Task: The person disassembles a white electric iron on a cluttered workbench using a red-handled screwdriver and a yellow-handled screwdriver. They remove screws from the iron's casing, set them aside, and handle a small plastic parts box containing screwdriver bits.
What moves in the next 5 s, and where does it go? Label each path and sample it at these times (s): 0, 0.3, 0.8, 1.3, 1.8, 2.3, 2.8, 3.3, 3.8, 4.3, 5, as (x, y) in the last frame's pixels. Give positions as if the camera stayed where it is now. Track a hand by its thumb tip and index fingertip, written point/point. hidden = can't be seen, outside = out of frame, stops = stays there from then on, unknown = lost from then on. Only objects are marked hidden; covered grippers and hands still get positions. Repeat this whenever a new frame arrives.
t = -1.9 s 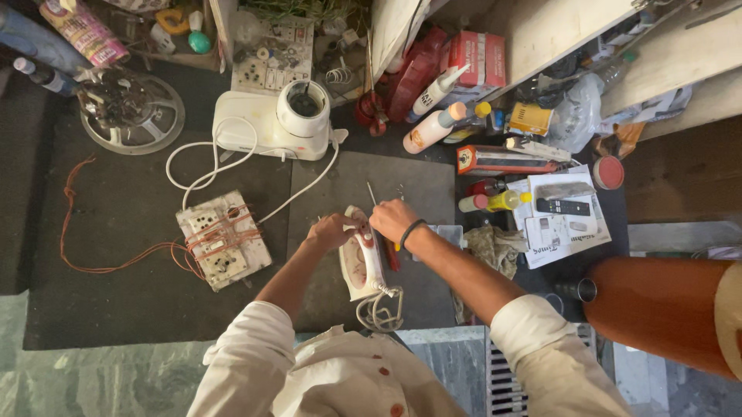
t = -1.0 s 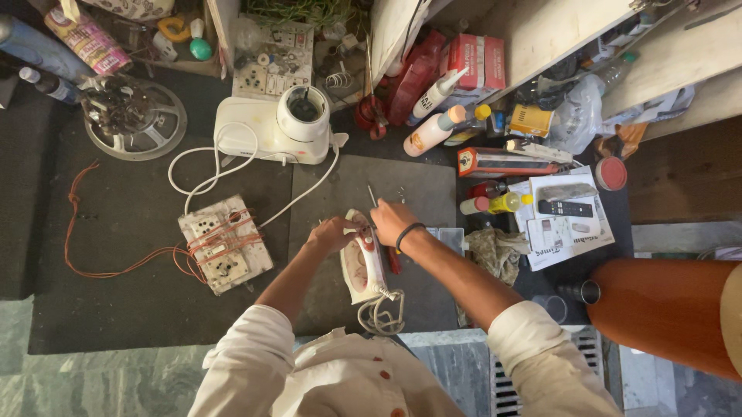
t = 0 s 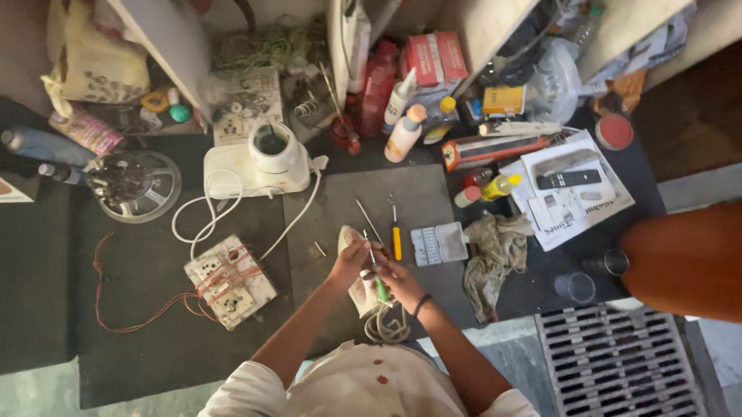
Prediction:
green-handled screwdriver: (377, 273) (369, 269) (376, 260) (379, 259) (377, 267) (376, 267) (376, 267) (372, 268) (369, 265) (367, 266) (362, 268)
clear plastic screwdriver bit case: (439, 243) (439, 243) (439, 243) (439, 243) (439, 243) (439, 243) (427, 226) (428, 228) (423, 230) (413, 230) (412, 221)
left hand: (367, 246)/(380, 250) (376, 239)/(385, 249) (395, 248)/(391, 265) (399, 246)/(402, 259) (397, 248)/(403, 258) (393, 239)/(401, 248) (390, 239)/(398, 246) (386, 241)/(396, 248) (381, 238)/(389, 246) (379, 240)/(385, 247) (373, 243)/(379, 248)
right hand: (380, 273)/(375, 268) (388, 258)/(388, 261) (404, 244)/(399, 245) (410, 239)/(407, 241) (428, 244)/(425, 244) (414, 253)/(416, 251) (410, 253)/(412, 253) (412, 253)/(413, 253) (414, 255)/(418, 259) (417, 245)/(415, 251) (414, 246)/(416, 246)

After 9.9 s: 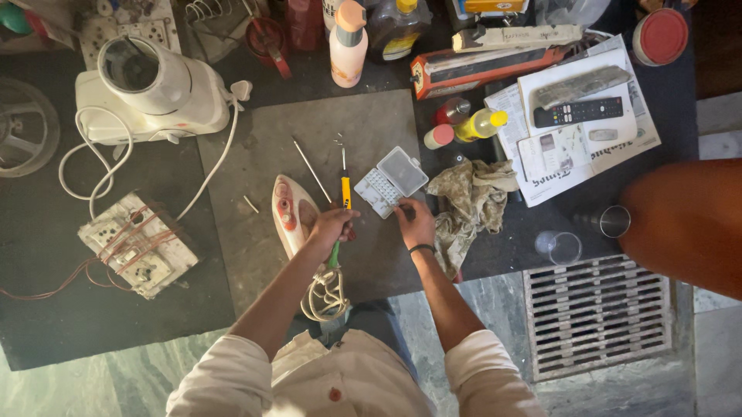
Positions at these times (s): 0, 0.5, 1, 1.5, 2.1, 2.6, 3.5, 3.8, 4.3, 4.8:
green-handled screwdriver: (336, 241) (337, 242) (339, 240) (338, 241) (337, 241) (339, 240) (327, 240) (325, 258) (316, 287) (315, 290)
clear plastic screwdriver bit case: (391, 182) (391, 182) (391, 182) (391, 182) (391, 182) (393, 181) (377, 191) (372, 206) (370, 222) (369, 227)
left hand: (348, 213)/(357, 216) (348, 213)/(357, 218) (351, 212)/(358, 216) (351, 212)/(361, 216) (350, 211)/(360, 216) (346, 210)/(359, 214) (334, 202)/(345, 208) (326, 230)/(341, 229) (333, 272)/(347, 259) (336, 279)/(351, 267)
right hand: (396, 209)/(403, 201) (397, 204)/(402, 199) (377, 173)/(381, 169) (374, 174)/(377, 170) (375, 173)/(378, 169) (405, 189)/(418, 189) (403, 192)/(404, 187) (403, 209)/(400, 198) (408, 220)/(400, 213) (408, 227)/(400, 220)

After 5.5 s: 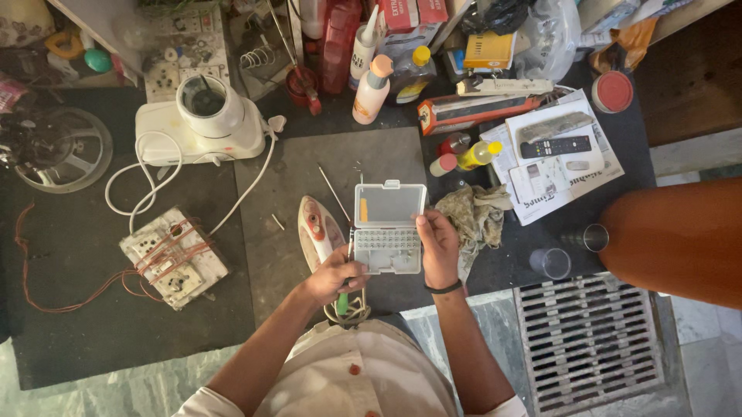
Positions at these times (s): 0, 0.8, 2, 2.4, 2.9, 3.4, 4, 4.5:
right hand: (422, 219)/(415, 217) (419, 221)/(413, 220) (424, 227)/(423, 222) (406, 244)/(411, 239) (403, 242)/(410, 237) (408, 239)/(410, 235) (404, 244)/(408, 239) (398, 239)/(401, 235)

